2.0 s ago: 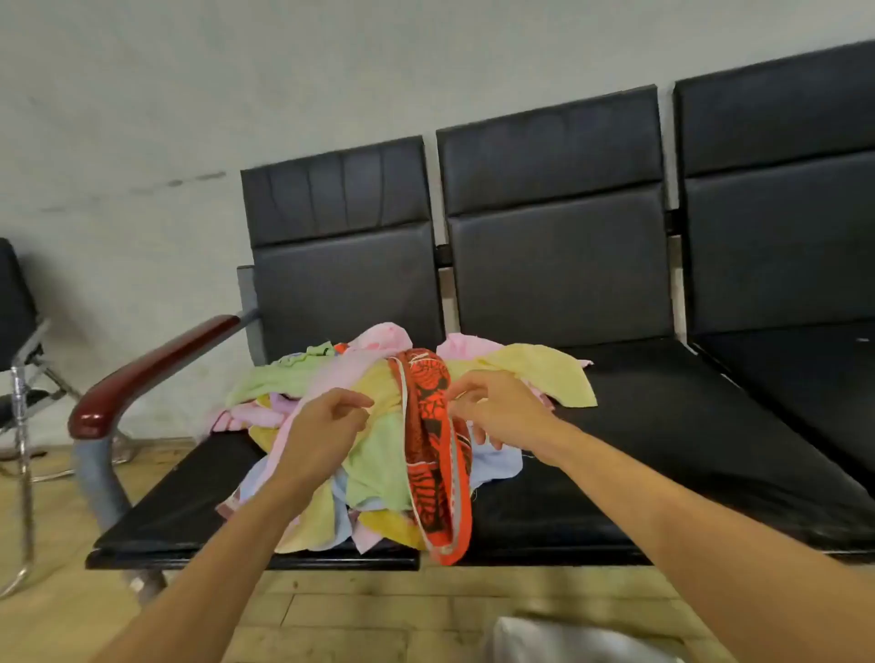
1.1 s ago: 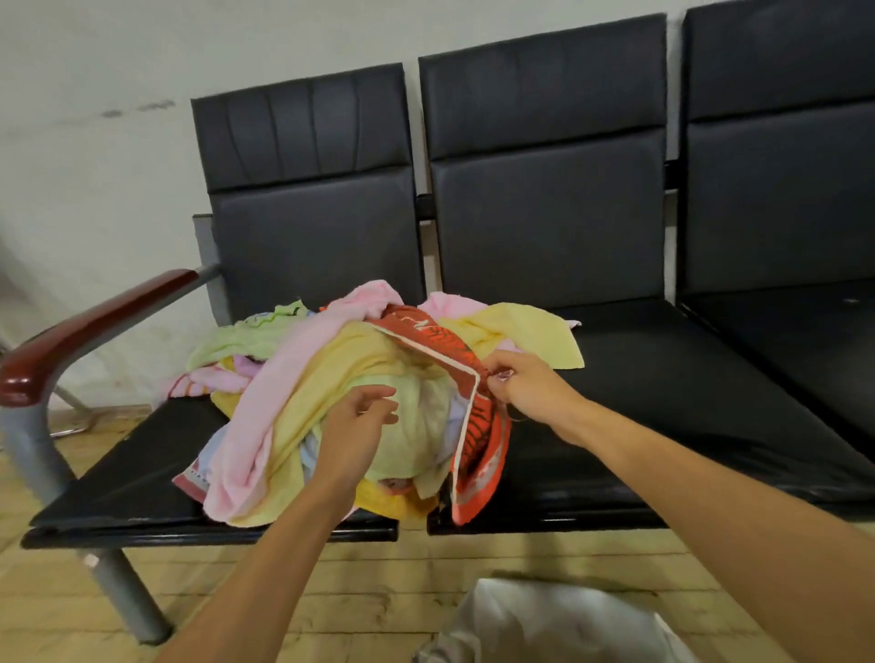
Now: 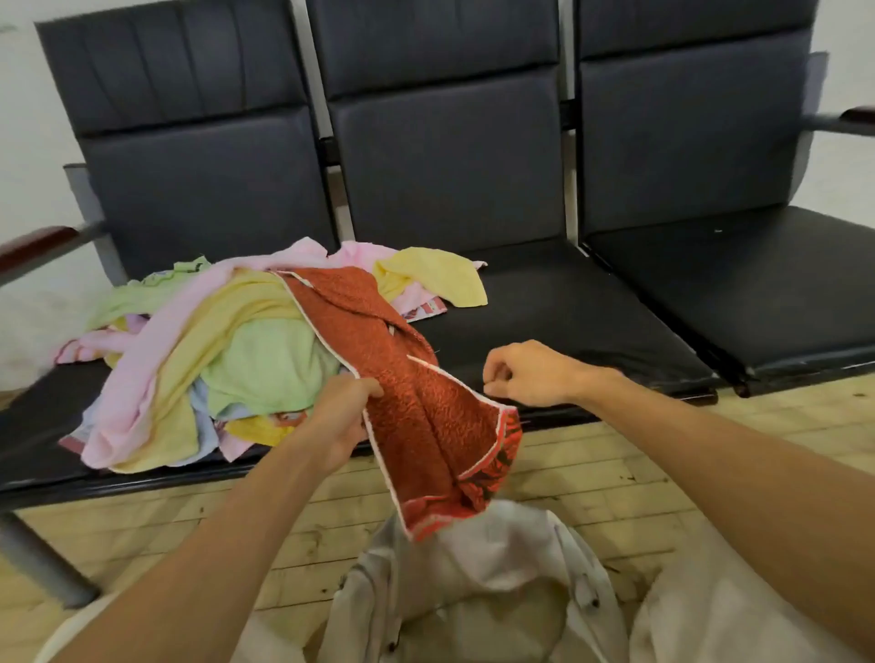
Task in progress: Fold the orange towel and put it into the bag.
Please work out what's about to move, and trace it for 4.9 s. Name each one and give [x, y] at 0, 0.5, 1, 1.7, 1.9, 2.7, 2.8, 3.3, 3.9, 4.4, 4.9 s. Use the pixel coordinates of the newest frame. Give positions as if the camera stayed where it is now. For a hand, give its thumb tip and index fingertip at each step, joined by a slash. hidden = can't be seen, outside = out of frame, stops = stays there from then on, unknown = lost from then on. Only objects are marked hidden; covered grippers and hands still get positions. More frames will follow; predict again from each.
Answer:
orange patterned towel: [410, 396] [405, 413] [419, 425] [427, 434] [439, 438] [451, 428] [458, 405] [445, 271] [466, 298] [477, 334] [477, 322]
left hand: [380, 397]/[389, 383] [370, 382]/[384, 386] [347, 400]/[356, 408] [287, 379]/[300, 372] [294, 380]/[310, 372] [295, 317]/[303, 317] [303, 285]/[309, 281] [201, 72]/[209, 104] [194, 100]/[206, 119] [246, 156]/[251, 195] [350, 236]/[365, 239]
right hand: [485, 386]/[484, 386] [449, 383]/[442, 394] [492, 386]/[513, 401] [570, 341]/[565, 355] [556, 318]/[552, 337] [598, 293]/[583, 280] [610, 250]/[596, 233] outside [685, 55]/[691, 61] [661, 89]/[653, 112] [597, 208]/[580, 214]

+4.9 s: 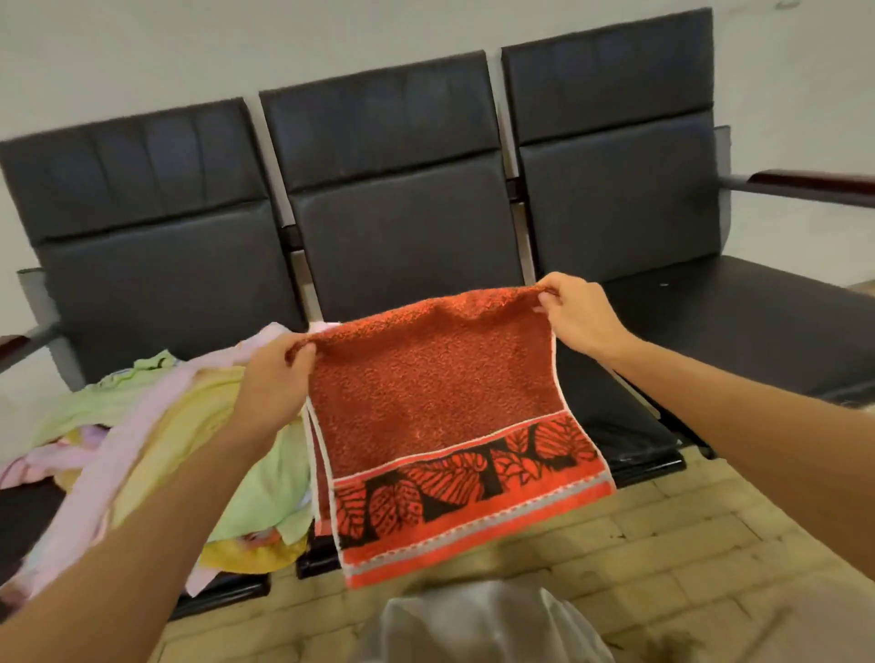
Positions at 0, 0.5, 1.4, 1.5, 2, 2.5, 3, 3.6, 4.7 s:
orange patterned towel: [444, 417] [456, 474] [451, 473] [451, 470] [464, 485] [431, 493] [468, 492] [430, 490] [423, 517]
left hand: [310, 345]/[326, 345] [356, 517]/[372, 490] [329, 486]/[327, 480] [329, 484]/[317, 479] [344, 472]/[332, 468] [329, 402]/[329, 408] [492, 446]/[499, 453] [397, 468]/[378, 409] [366, 490]/[362, 453]
right hand: [546, 295]/[532, 300] [547, 452]/[531, 439] [558, 417]/[573, 420] [550, 421]/[578, 432] [550, 451]/[562, 443] [520, 456]/[516, 450] [511, 421]/[502, 460] [441, 454]/[443, 443] [457, 479]/[438, 442]

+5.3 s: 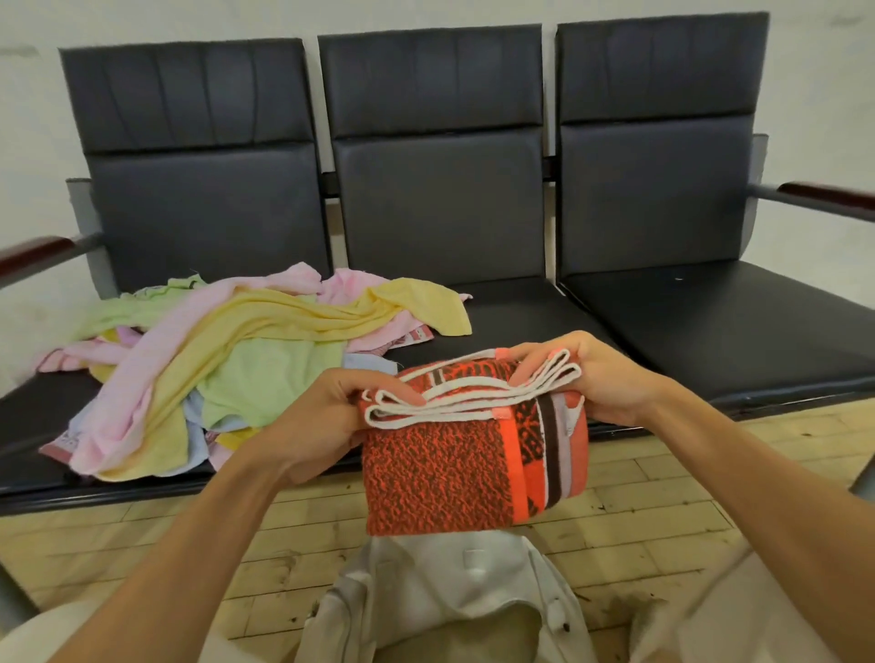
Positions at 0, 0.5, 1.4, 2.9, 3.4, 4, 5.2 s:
orange patterned towel: [472, 444] [458, 430] [461, 442] [469, 404] [469, 429] [447, 463] [452, 623]
left hand: [405, 420]/[428, 408] [404, 384]/[424, 351] [420, 408]/[419, 358] [411, 379]/[421, 378] [427, 429]/[434, 350] [447, 509]/[444, 478] [426, 661]/[432, 612]
right hand: [521, 390]/[508, 387] [501, 341]/[511, 379] [474, 445]/[467, 425] [534, 379]/[493, 354] [488, 457]/[468, 412] [459, 459]/[451, 441] [465, 643]/[459, 602]

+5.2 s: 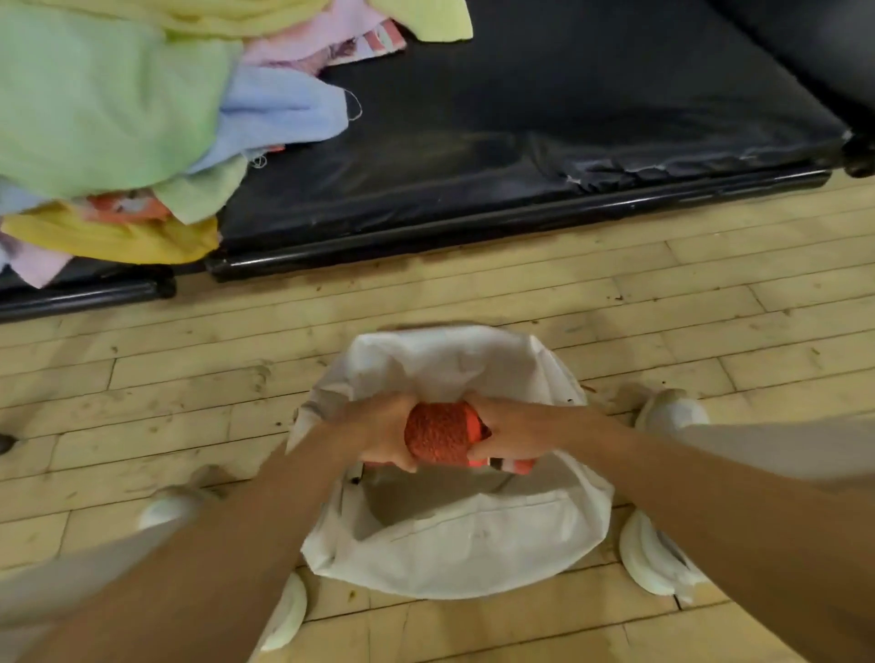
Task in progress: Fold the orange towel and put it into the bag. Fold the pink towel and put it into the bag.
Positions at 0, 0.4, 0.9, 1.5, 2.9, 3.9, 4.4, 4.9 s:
orange patterned towel: [451, 435] [444, 462] stops
pink towel: hidden hidden hidden hidden hidden [442, 162] [434, 217] [492, 277]
left hand: [423, 471]/[428, 422] [427, 492]/[418, 437] [405, 413]/[411, 379] [37, 156]/[70, 120] outside [396, 103]/[414, 74] [401, 216]/[424, 225] [428, 149]/[441, 152]
right hand: [467, 453]/[459, 411] [474, 456]/[448, 422] [493, 417]/[471, 408] [278, 104]/[256, 104] outside [513, 131]/[515, 173] [460, 222]/[474, 218] [533, 162]/[517, 154]

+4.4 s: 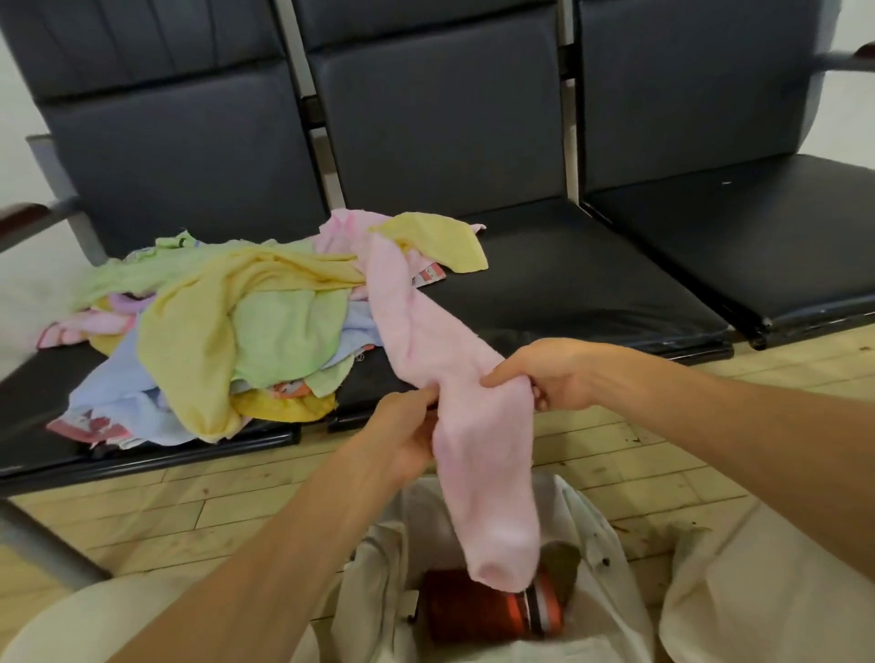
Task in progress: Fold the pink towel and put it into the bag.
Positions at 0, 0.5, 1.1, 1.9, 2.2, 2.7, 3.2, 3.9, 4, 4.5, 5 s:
pink towel: [465, 396] [487, 425] [490, 415] [482, 386] [473, 404] [478, 378] [487, 385] [483, 397] [487, 395] [471, 335] [480, 386]
left hand: [446, 390]/[459, 393] [460, 359]/[468, 357] [418, 356]/[437, 345] [354, 346]/[345, 374] [355, 333]/[338, 353] [276, 276]/[283, 271] [316, 333]/[339, 334] [308, 252]/[331, 258] [297, 237]/[326, 232] [279, 270]/[285, 307] [253, 276]/[280, 275]
right hand: [482, 392]/[491, 388] [520, 360]/[513, 352] [559, 300]/[550, 309] [612, 244]/[608, 241] [623, 276]/[579, 265] [643, 230]/[634, 191] [641, 226]/[630, 226] [596, 243]/[570, 256] [631, 200]/[601, 207] [656, 196]/[644, 205] [653, 198]/[643, 194]

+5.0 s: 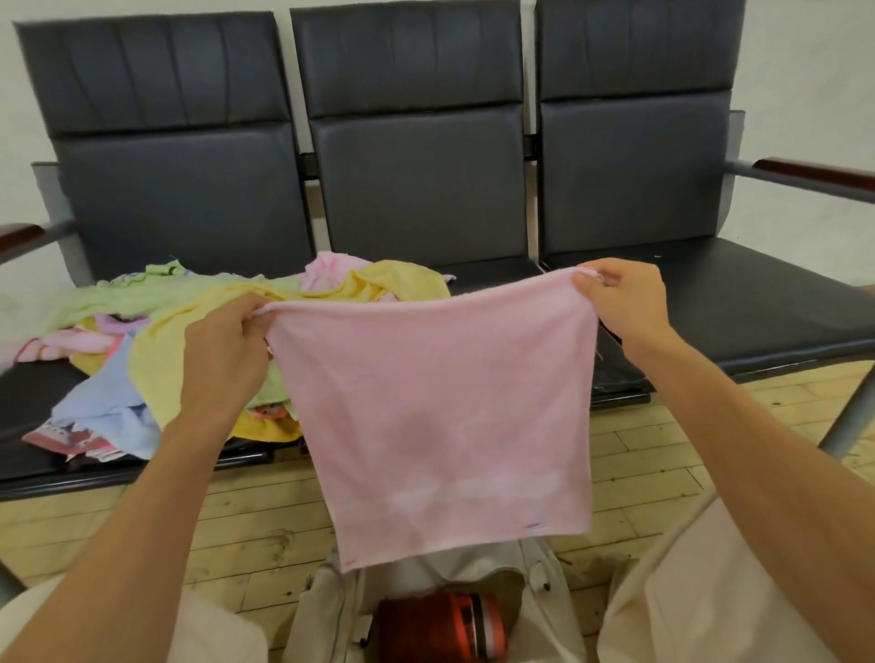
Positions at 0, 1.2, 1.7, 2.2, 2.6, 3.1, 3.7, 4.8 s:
pink towel: [440, 417] [441, 355] [454, 398] [449, 382] [453, 384] [461, 387] [441, 393] [501, 376]
left hand: [254, 311]/[276, 312] [321, 258]/[325, 264] [366, 385]/[366, 397] [367, 361]/[366, 373] [369, 397]/[373, 401] [366, 384]/[344, 386] [343, 377]/[341, 381] [399, 339]/[405, 341]
right hand: [578, 272]/[572, 268] [533, 257]/[538, 244] [534, 361]/[531, 374] [535, 336]/[518, 331] [562, 353]/[571, 369] [552, 361]/[566, 363] [520, 378]/[527, 372] [410, 397]/[416, 353]

